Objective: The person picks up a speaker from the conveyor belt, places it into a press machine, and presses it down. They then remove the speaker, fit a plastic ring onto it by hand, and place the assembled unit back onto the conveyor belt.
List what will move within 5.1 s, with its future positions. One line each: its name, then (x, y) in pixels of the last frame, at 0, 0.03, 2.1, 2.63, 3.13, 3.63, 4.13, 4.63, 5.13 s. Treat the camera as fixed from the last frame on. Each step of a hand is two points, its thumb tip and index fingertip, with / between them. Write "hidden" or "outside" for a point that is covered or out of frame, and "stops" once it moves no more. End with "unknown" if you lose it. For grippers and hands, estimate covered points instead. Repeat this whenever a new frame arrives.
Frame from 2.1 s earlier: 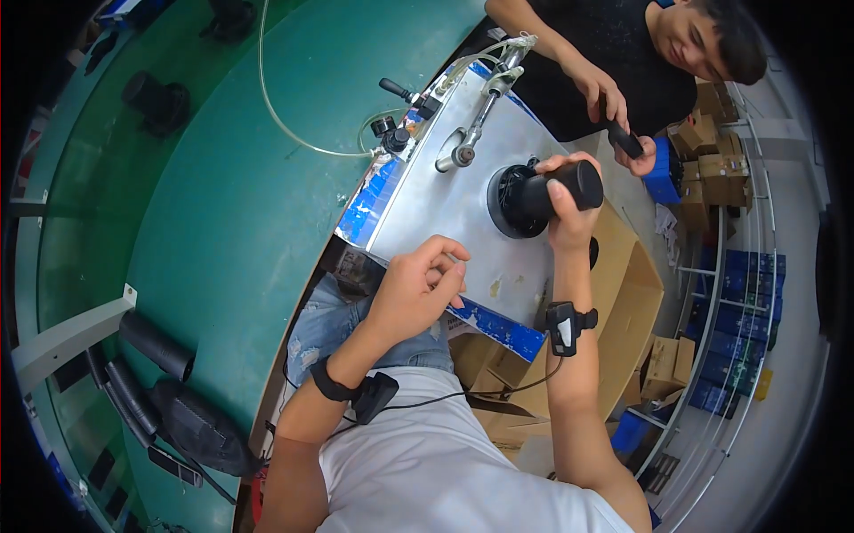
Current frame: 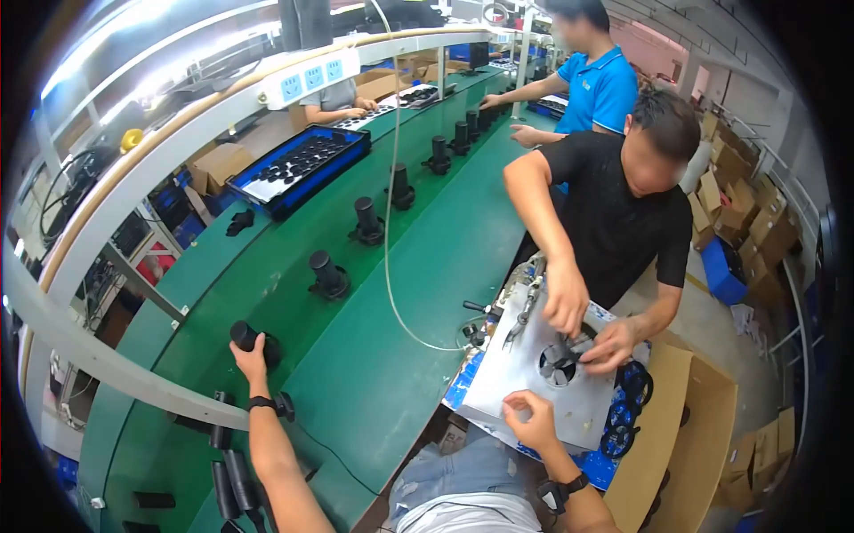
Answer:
black cylindrical speaker: (252, 341) (255, 337) (297, 310) stops
black cylindrical speaker: (222, 420) (222, 420) (418, 396) (564, 411) (604, 364) (573, 349) (576, 351) (580, 353) (556, 338)
left hand: (255, 336)/(231, 336) (262, 331)/(238, 331) (374, 373)/(338, 357) (512, 390)/(519, 357) (537, 393)/(536, 377) (533, 398)/(534, 389) (503, 356)/(506, 348) (481, 298)/(472, 305) (524, 373)/(513, 311)
right hand: (507, 408)/(509, 399) (509, 408)/(511, 401) (462, 444)/(471, 395) (587, 415)/(600, 365) (623, 360)/(635, 333) (570, 340)/(580, 329) (576, 348)/(586, 325) (578, 348)/(585, 327) (551, 354)/(558, 308)

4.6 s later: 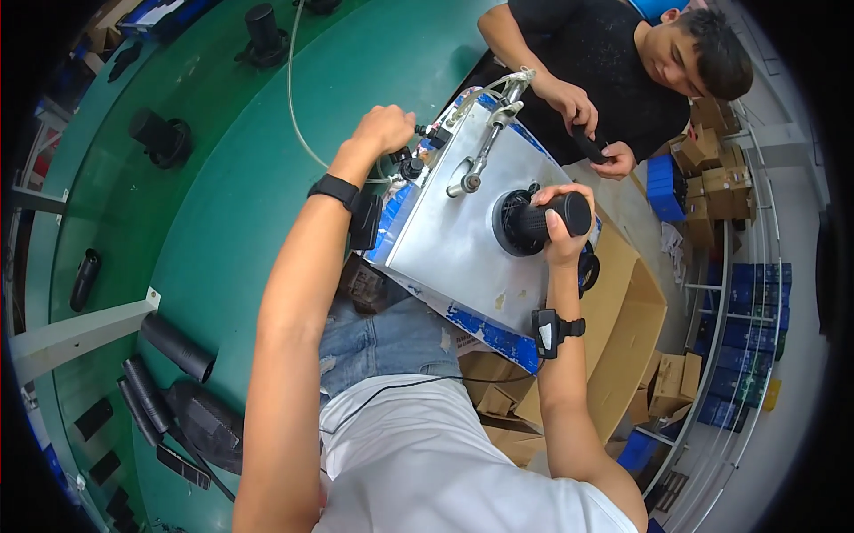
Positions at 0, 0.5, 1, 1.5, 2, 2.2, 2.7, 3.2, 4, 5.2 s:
black cylindrical speaker: (548, 220) (552, 201) (87, 248) (145, 150) stops
black cylindrical speaker: (84, 280) (84, 280) (84, 280) (84, 280) (84, 280) (86, 245) (99, 266) (227, 290) (510, 322) (549, 217)
left hand: (414, 117)/(398, 124) (507, 258)/(519, 146) (113, 213)/(88, 234) (73, 242)/(70, 247) (116, 266)/(99, 262) (98, 247)/(77, 241) (102, 249)/(92, 239) (226, 211)/(155, 160) (431, 245)/(455, 253) (484, 266)/(488, 252)
right hand: (549, 214)/(561, 189) (586, 252)/(606, 170) (431, 279)/(430, 261) (436, 271)/(436, 263) (439, 276)/(438, 270) (442, 274)/(441, 268) (434, 275)/(433, 268) (410, 313)/(429, 234) (569, 352)/(594, 278) (546, 193)/(575, 188)

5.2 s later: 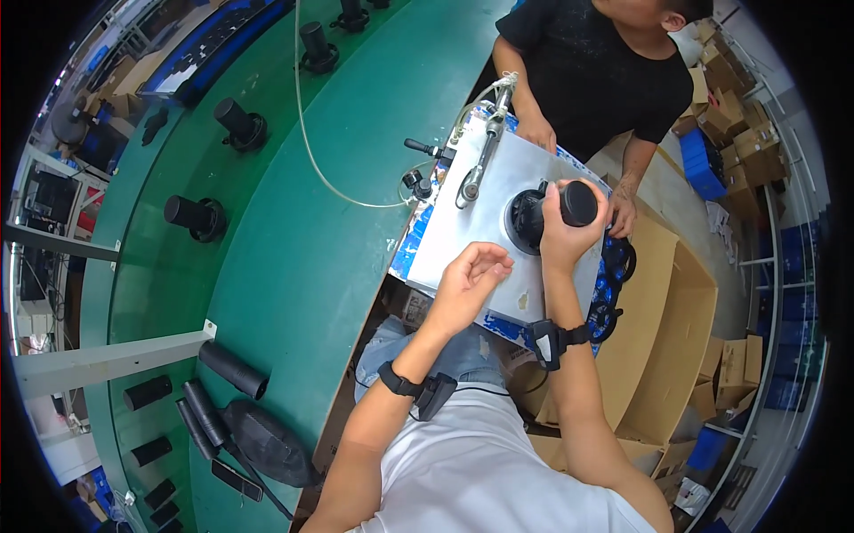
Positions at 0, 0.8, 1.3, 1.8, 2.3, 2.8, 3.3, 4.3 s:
black cylindrical speaker: (556, 211) (559, 212) (587, 227) (204, 269) (177, 269) (184, 242) stops
black cylindrical speaker: (148, 392) (148, 392) (148, 392) (148, 392) (148, 392) (148, 392) (157, 340) (444, 315)
left hand: (502, 268)/(505, 255) (419, 149)/(409, 154) (482, 239)/(451, 154) (210, 272)/(179, 280) (168, 259)/(150, 283) (184, 337)/(174, 332) (151, 338)/(132, 335) (446, 371)/(413, 320)
right hand: (551, 187)/(578, 177) (547, 192)/(562, 186) (643, 244)/(634, 186) (450, 276)/(452, 256) (476, 262)/(477, 257) (487, 254)/(486, 250) (494, 249)/(492, 246) (461, 310)/(434, 273)

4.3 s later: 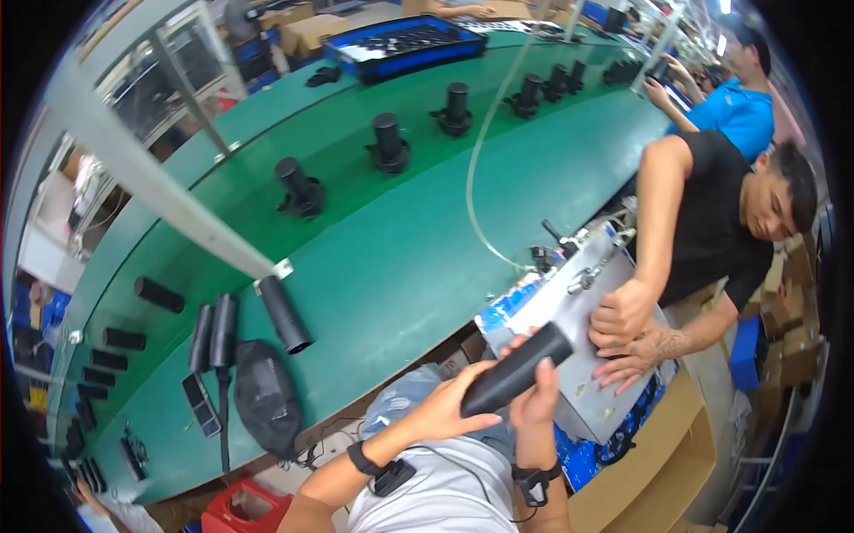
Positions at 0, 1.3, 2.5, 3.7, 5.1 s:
black cylindrical speaker: (515, 370) (649, 335) (635, 332) (651, 303) (593, 364)
left hand: (495, 416)/(492, 359) (577, 350)/(585, 335) (578, 352)/(583, 345) (565, 357)/(588, 254) (529, 407)/(505, 287)
right hand: (547, 364)/(532, 329) (674, 335)/(686, 316) (630, 320)/(643, 308) (678, 292)/(692, 246) (604, 431)/(666, 295)

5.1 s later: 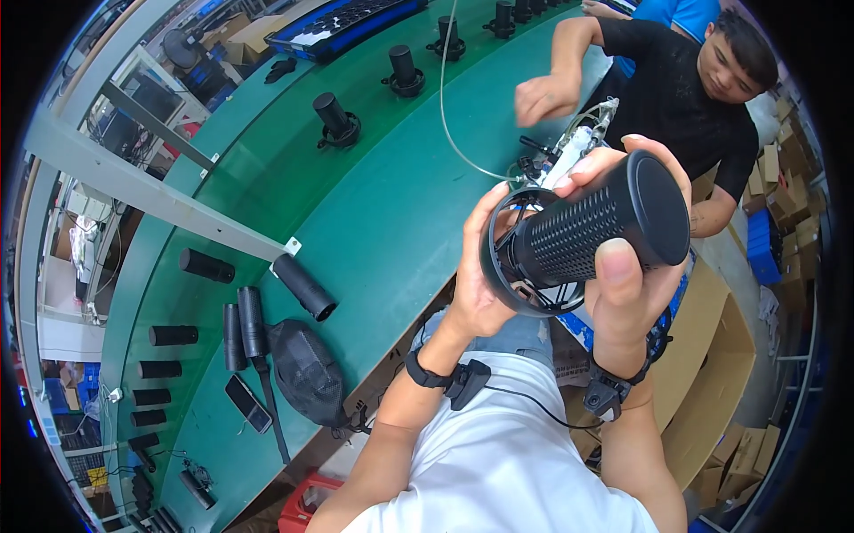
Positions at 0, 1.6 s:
black cylindrical speaker: (594, 229) (419, 209)
left hand: (548, 289)/(490, 183) (425, 242)/(389, 190)
right hand: (609, 247)/(627, 129) (419, 237)/(409, 159)

